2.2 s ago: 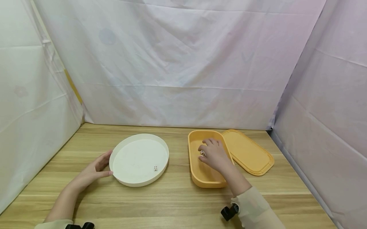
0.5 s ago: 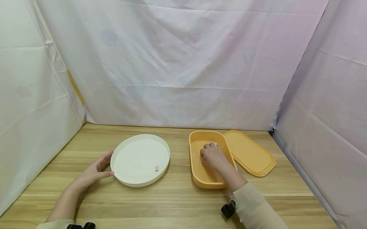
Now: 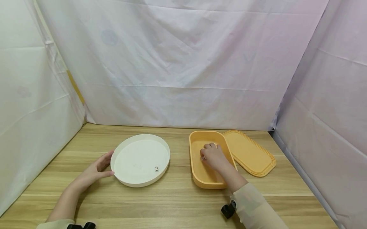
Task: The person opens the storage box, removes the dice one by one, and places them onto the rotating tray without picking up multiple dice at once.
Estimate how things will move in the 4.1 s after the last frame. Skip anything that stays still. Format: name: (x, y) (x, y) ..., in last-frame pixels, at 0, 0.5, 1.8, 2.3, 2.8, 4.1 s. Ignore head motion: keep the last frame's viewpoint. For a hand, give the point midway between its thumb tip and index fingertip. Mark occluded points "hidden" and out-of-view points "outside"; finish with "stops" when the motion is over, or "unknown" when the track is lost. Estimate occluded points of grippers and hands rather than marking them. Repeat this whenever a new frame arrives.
small white die: (203, 158) (203, 157) (200, 151) (195, 149) (186, 151) (167, 155)
right hand: (203, 161) (203, 159) (199, 154) (193, 153) (186, 154) (166, 158)

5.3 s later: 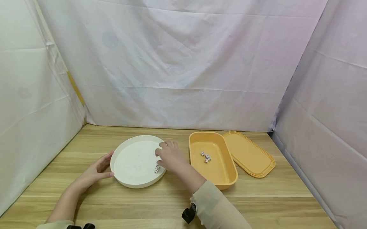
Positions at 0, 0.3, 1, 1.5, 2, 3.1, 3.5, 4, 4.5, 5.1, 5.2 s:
right hand: (157, 161) (157, 161) (161, 159) (166, 158) (171, 157) (187, 156) (194, 156) (199, 157) (203, 160) stops

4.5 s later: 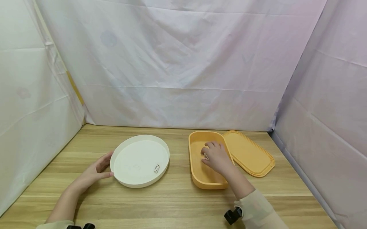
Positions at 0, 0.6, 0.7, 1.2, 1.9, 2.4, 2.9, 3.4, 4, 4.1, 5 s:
small white die: (206, 160) (206, 160) (206, 160) (206, 160) (206, 161) (206, 160) (207, 159) (207, 158) (205, 155) (205, 154) (195, 152)
right hand: (202, 160) (204, 160) (204, 160) (205, 162) (206, 164) (206, 164) (206, 161) (206, 159) (203, 157) (203, 157) (193, 155)

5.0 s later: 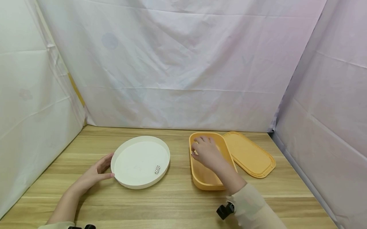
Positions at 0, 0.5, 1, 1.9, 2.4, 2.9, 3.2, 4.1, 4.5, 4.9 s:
small white die: (195, 153) (186, 153) (177, 155) (165, 159) (165, 163) (165, 166) stops
right hand: (193, 155) (185, 156) (176, 158) (164, 162) (161, 164) (164, 160) (166, 159) (178, 156) (183, 155) (192, 153)

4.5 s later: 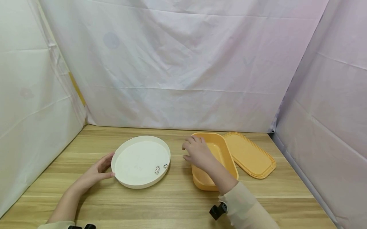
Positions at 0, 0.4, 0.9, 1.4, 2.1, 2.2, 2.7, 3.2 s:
right hand: (184, 155) (193, 154) (201, 154) (205, 155) stops

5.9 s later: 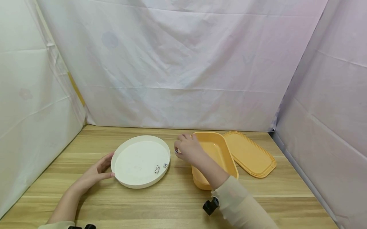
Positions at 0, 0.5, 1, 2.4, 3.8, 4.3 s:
small white die: (177, 151) (169, 155) (163, 158) (145, 164) stops
right hand: (177, 154) (169, 157) (163, 160) (171, 156) (189, 155) (197, 156)

